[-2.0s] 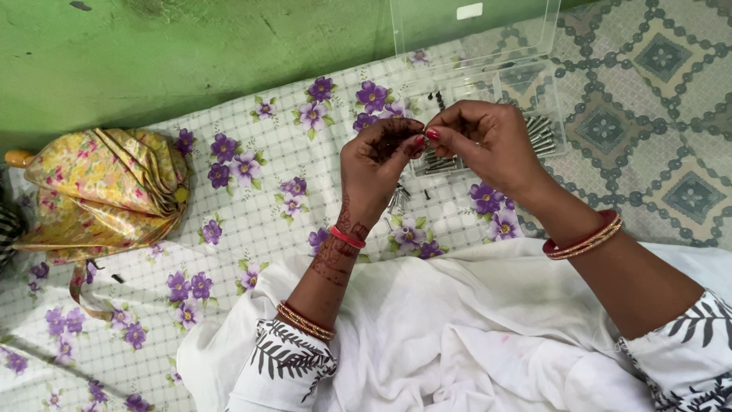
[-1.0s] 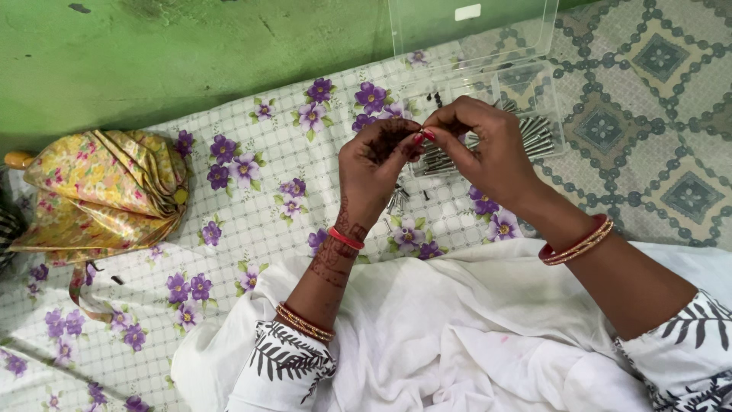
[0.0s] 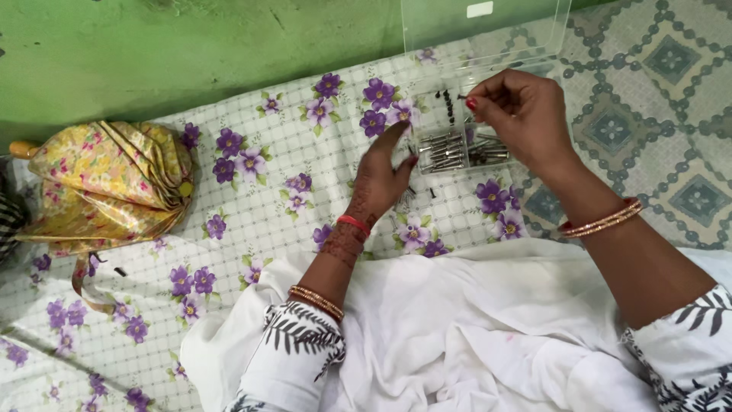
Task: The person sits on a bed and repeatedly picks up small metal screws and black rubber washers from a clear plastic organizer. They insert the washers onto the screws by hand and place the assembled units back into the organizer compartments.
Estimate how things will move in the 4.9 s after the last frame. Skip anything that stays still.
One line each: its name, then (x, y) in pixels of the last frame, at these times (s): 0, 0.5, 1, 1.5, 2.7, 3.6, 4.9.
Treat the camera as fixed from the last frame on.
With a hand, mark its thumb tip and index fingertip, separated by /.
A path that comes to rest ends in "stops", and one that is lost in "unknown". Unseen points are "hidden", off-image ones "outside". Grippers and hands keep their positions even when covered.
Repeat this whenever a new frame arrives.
small black screw: (462, 97) (432, 95) (436, 104) (435, 94) stops
small black screw: (432, 192) (432, 192) (432, 192) (432, 192) (430, 147) (424, 121) (427, 122)
left hand: (415, 157)/(405, 120) (425, 202)/(405, 159) (422, 186)/(409, 166) (401, 181)/(401, 179) (420, 147)/(420, 142) (414, 126)/(417, 115) (414, 128)/(419, 109)
right hand: (473, 101)/(472, 98) (446, 103)/(445, 98) (441, 101)/(439, 97) (447, 194)/(446, 181) (437, 146)/(431, 142) (431, 121)/(432, 118) (434, 125)/(439, 117)

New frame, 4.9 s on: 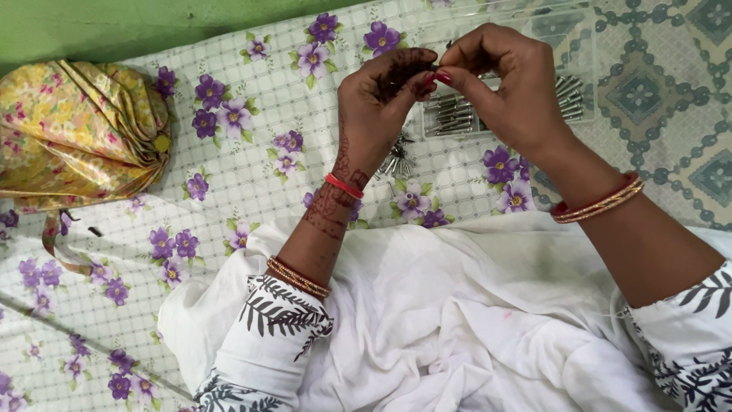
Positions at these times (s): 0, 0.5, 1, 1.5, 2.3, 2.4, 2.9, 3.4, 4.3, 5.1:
small black screw: (436, 68) (434, 67) (440, 53) (456, 48) (448, 57) stops
left hand: (422, 76)/(428, 55) (420, 75)/(424, 56) (420, 79)/(414, 66) (394, 140)/(397, 138) (395, 139)/(400, 139) (396, 138)/(398, 140) (396, 147)/(402, 134) (400, 139)/(401, 135) (426, 84)/(423, 74) (424, 76)/(428, 63)
right hand: (443, 72)/(449, 63) (441, 71)/(441, 69) (452, 58)/(454, 55) (462, 51)/(463, 46) (461, 52)/(461, 50) (469, 42)/(470, 38) (471, 65)/(468, 57) (474, 42)/(474, 40) (441, 82)/(435, 82) (441, 74)/(443, 68)

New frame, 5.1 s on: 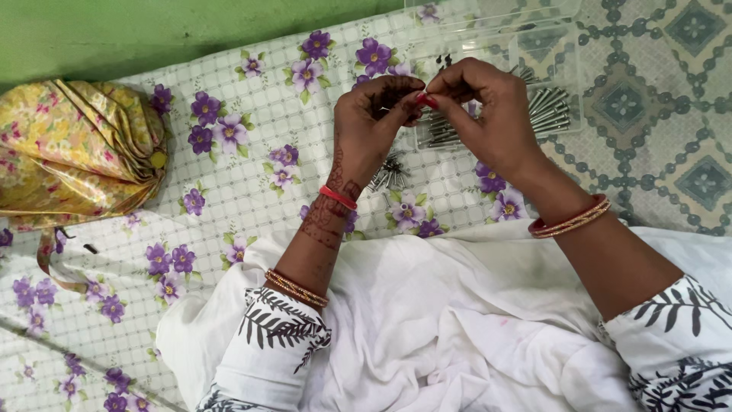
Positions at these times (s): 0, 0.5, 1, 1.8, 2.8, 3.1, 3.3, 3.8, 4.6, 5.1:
small black screw: (423, 93) (425, 90) (423, 93) (430, 86) (445, 74) (444, 77) (446, 84) stops
small black screw: hidden hidden hidden hidden hidden hidden hidden hidden (386, 136) (420, 120)
left hand: (415, 97)/(418, 85) (414, 95)/(419, 83) (414, 100)/(417, 86) (412, 107)/(412, 83) (377, 148)/(377, 142) (379, 149)/(376, 138) (381, 151)/(376, 138) (383, 144)/(376, 141) (384, 128)/(388, 130) (410, 122)/(407, 114)
right hand: (431, 97)/(433, 91) (433, 95)/(433, 89) (432, 97)/(430, 89) (445, 90)/(443, 84) (452, 84)/(454, 85) (454, 82)/(456, 79) (473, 56)/(479, 49) (477, 127)/(478, 115) (432, 139)/(429, 133) (430, 132)/(420, 117)

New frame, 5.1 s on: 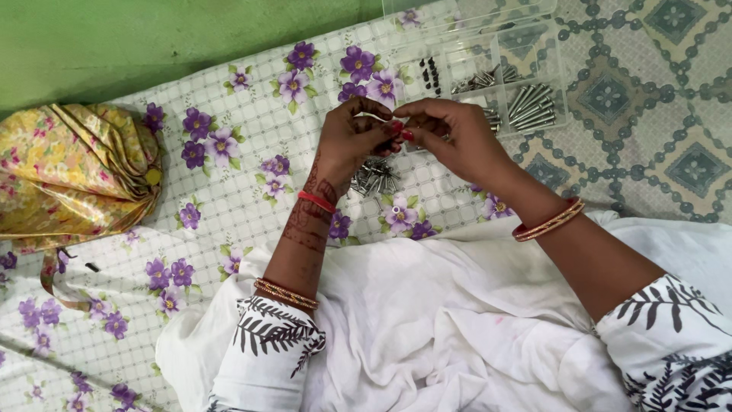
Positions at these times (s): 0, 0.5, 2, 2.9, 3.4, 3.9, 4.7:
small black screw: (399, 124) (412, 106) (410, 99) (432, 86) (432, 91) (428, 96) hidden
left hand: (390, 125)/(387, 118) (403, 111)/(405, 104) (403, 105)/(402, 91) (379, 115)/(372, 106) (381, 120)/(370, 114) (372, 127)/(363, 121) (373, 164)/(369, 146)
right hand: (409, 135)/(399, 120) (422, 106)/(417, 103) (420, 98)/(416, 99) (444, 80)/(447, 79) (441, 88)/(441, 87) (447, 76)/(448, 75) (440, 95)/(437, 89)

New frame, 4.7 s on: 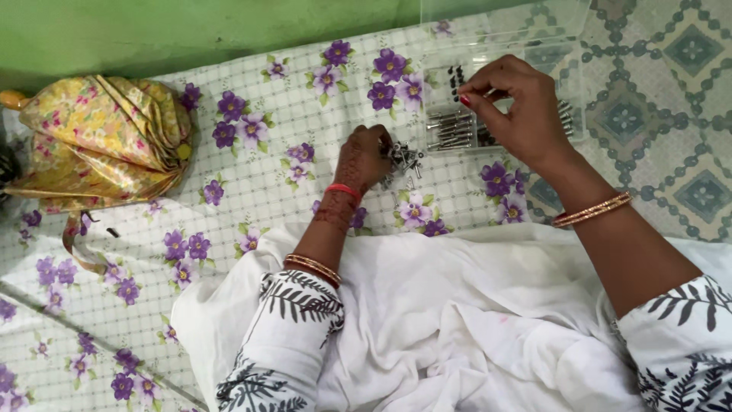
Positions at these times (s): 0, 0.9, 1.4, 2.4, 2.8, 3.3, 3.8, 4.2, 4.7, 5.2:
small black screw: hidden hidden (402, 118) (437, 106) (431, 108) (436, 107) stops
left hand: (388, 163)/(385, 145) (385, 157)/(384, 151) (399, 122)/(399, 124) (426, 113)/(430, 102) (422, 113)/(428, 83) (431, 110)/(430, 97) (431, 113)/(431, 106) (430, 108)/(427, 101) stops
right hand: (466, 97)/(463, 90) (462, 99)/(459, 92) (458, 101)/(455, 92) (442, 111)/(444, 105) (439, 115)/(433, 110) (445, 116)/(441, 109) (445, 112)/(443, 101) (443, 108)/(440, 102) (443, 112)/(442, 101) (444, 106)/(443, 87)

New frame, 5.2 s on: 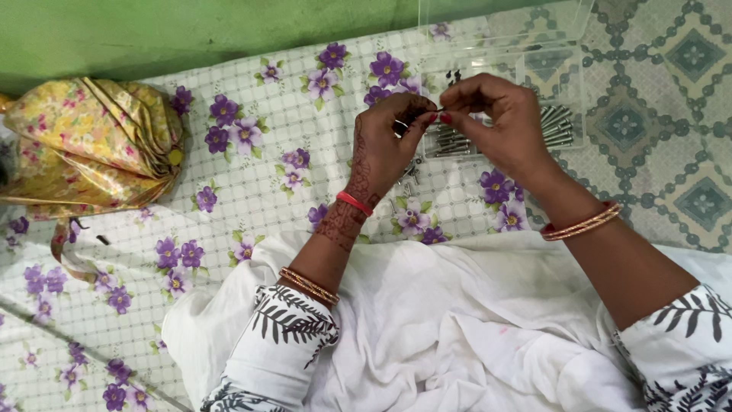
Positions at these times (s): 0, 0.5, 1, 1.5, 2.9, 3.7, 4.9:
small black screw: (439, 111) (445, 88) hidden hidden hidden hidden hidden
left hand: (431, 113)/(427, 106) (438, 88)/(437, 88) (452, 92)/(447, 96) (463, 92)/(455, 93) (489, 101)/(463, 101) (479, 94)/(456, 96) (492, 112)/(468, 102)
right hand: (447, 114)/(446, 95) (521, 47)/(525, 23) (540, 31)/(546, 7) (546, 30)/(549, 6) (548, 22)/(547, 13) (554, 21)/(551, 13) (558, 20)/(555, 13)

